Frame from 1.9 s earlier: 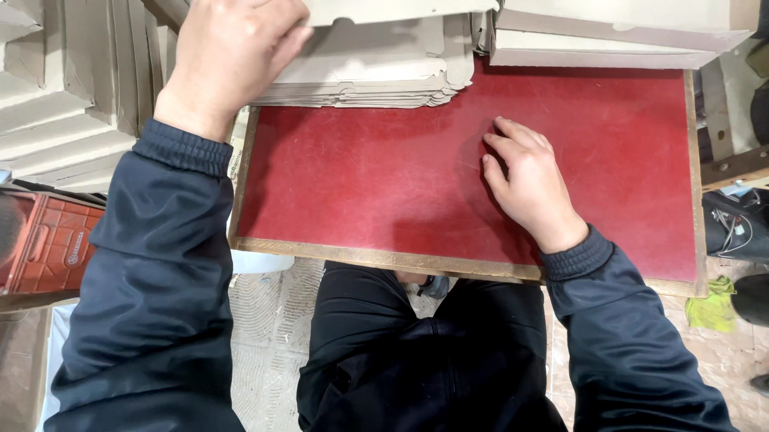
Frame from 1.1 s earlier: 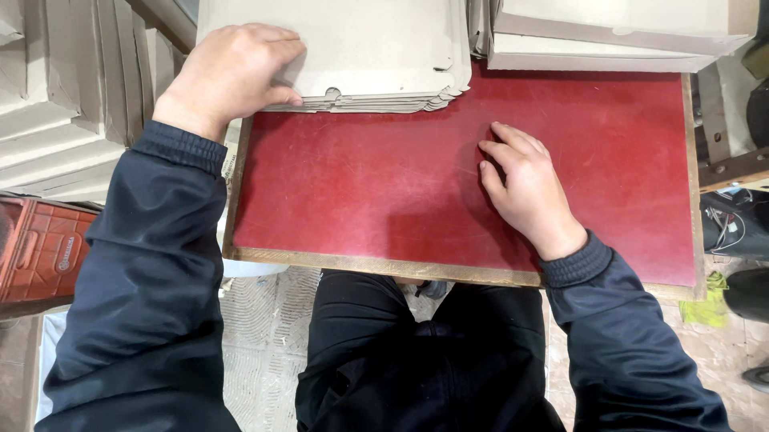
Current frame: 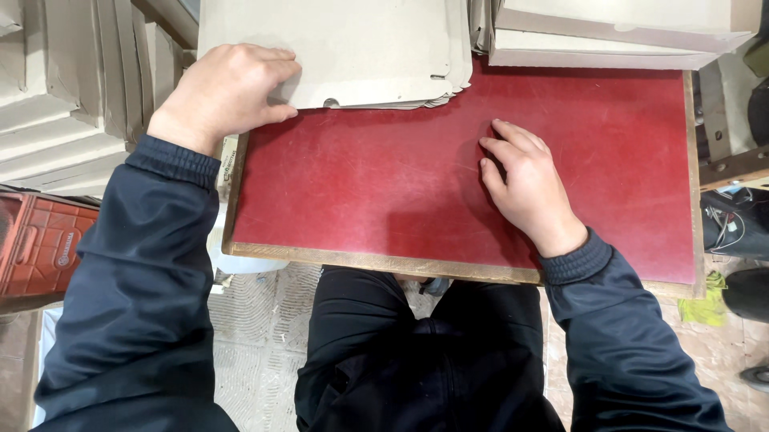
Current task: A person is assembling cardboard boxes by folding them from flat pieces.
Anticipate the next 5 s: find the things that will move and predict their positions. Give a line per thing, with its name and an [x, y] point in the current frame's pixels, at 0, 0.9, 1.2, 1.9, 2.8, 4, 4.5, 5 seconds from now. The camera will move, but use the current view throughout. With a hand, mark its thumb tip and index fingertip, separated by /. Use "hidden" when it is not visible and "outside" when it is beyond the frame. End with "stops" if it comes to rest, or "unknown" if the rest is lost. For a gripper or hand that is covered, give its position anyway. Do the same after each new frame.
cardboard box blank: [330, 43] [360, 67] [374, 78] [453, 206] [442, 224] [429, 227] stops
right hand: [487, 162]/[482, 141] [489, 160]/[484, 142] [539, 149]/[523, 133] [596, 164]/[589, 145] [580, 170]/[570, 155] [547, 158]/[535, 155] [540, 151]/[535, 152] [545, 169]/[537, 161]

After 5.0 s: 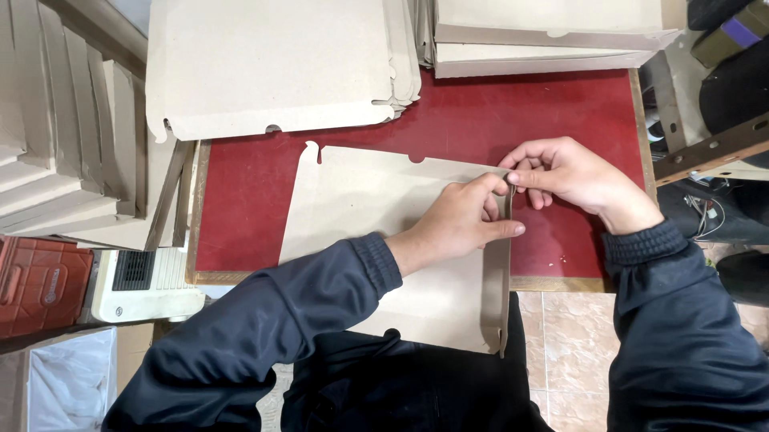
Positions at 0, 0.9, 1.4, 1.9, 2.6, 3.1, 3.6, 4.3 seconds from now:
cardboard box blank: [269, 60] [272, 65] [237, 61] [203, 57] [256, 53] [228, 47] [243, 38] [264, 49]
left hand: [520, 227]/[506, 193] [282, 119]/[298, 90] unknown

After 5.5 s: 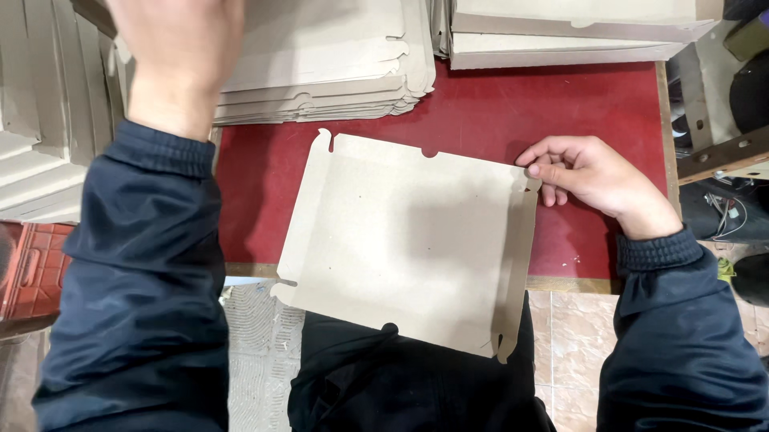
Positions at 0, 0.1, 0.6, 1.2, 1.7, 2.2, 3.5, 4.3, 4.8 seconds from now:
cardboard box blank: [114, 18] [150, 24] [279, 44] [278, 49] [283, 52] [285, 44] [291, 66] stops
left hand: outside/[242, 7] outside [146, 27]/[159, 43] [251, 86]/[260, 95] [253, 89]/[253, 98] [254, 89]/[250, 99] [394, 172]/[378, 155] [522, 221]/[510, 199] [524, 226]/[509, 200]

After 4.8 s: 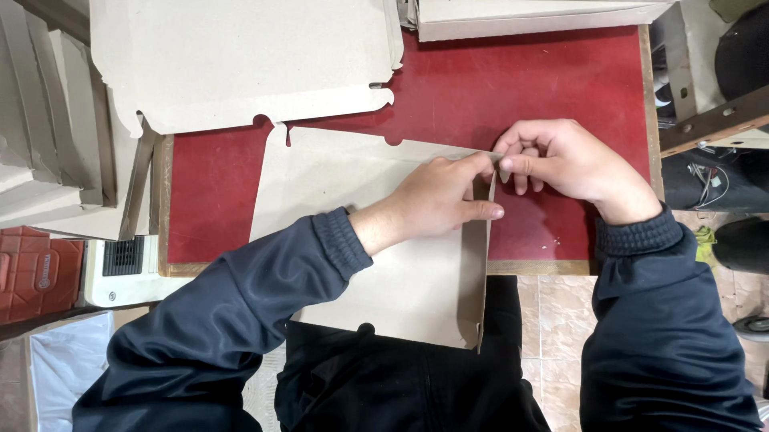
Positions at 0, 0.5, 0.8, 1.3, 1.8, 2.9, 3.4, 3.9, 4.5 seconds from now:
cardboard box blank: [379, 234] [377, 234] [377, 236] [373, 236] [372, 239] [373, 244] [375, 248] [376, 247] [382, 254]
left hand: [504, 213]/[489, 186] [504, 211]/[484, 189] [505, 211]/[477, 199] [491, 217]/[481, 208] [483, 208]/[477, 205] [488, 208]/[474, 208] [488, 206]/[475, 208] [502, 212]/[480, 207] [496, 231]/[481, 214]
right hand: [501, 164]/[494, 161] [486, 175]/[491, 164] [487, 188]/[493, 170] [496, 172]/[496, 173] [494, 176]/[495, 174] [494, 176]/[484, 175] [492, 188]/[489, 184] [497, 187]/[494, 184] [509, 147]/[501, 158]

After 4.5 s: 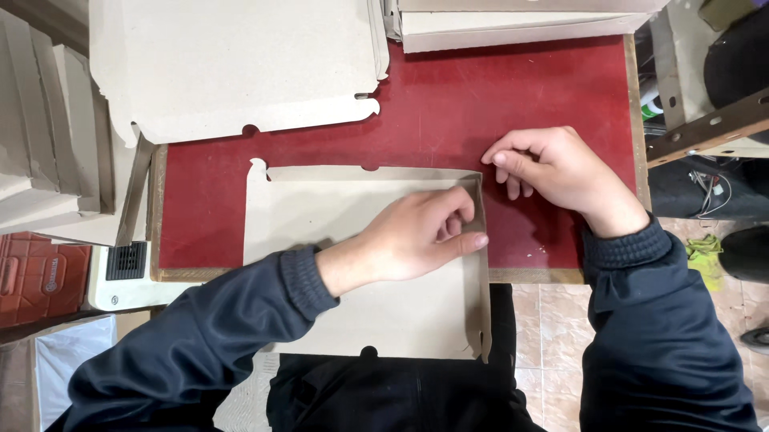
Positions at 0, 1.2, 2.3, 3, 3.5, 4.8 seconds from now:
cardboard box blank: [367, 262] [435, 244] [471, 324] [403, 279] [391, 204] [352, 211]
left hand: [479, 240]/[466, 221] [327, 283]/[307, 266] [308, 415]/[341, 338] outside/[380, 412] [477, 307]/[462, 296] [430, 275]/[447, 270]
right hand: [494, 155]/[488, 166] [440, 392]/[444, 357] [602, 421]/[586, 413] [657, 250]/[676, 251] [499, 301]/[499, 296] [480, 258]/[496, 244]

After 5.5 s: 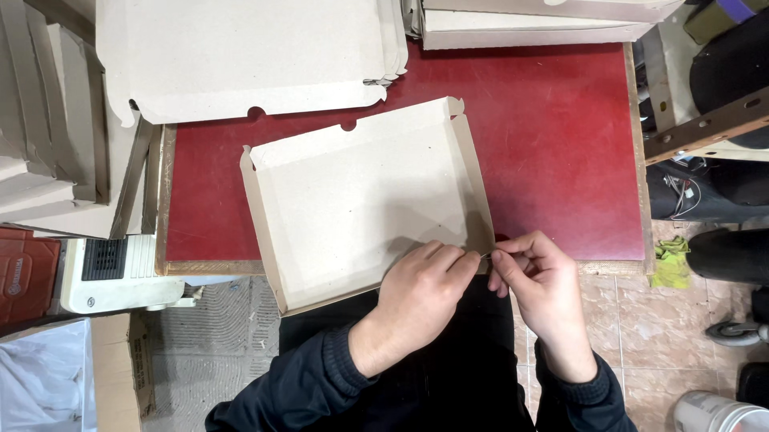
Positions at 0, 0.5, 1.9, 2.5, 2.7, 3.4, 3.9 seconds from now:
cardboard box blank: [370, 202] [389, 210] [520, 197] [483, 166] stops
left hand: [458, 263]/[473, 258] [460, 292]/[476, 287] [524, 312]/[561, 308] [449, 272]/[443, 259] [451, 267]/[448, 259] stops
right hand: [495, 253]/[494, 246] [541, 245]/[536, 244] [557, 334]/[584, 278] [488, 301]/[486, 291] [477, 296]/[476, 282] [485, 302]/[488, 295] [478, 281]/[482, 288]

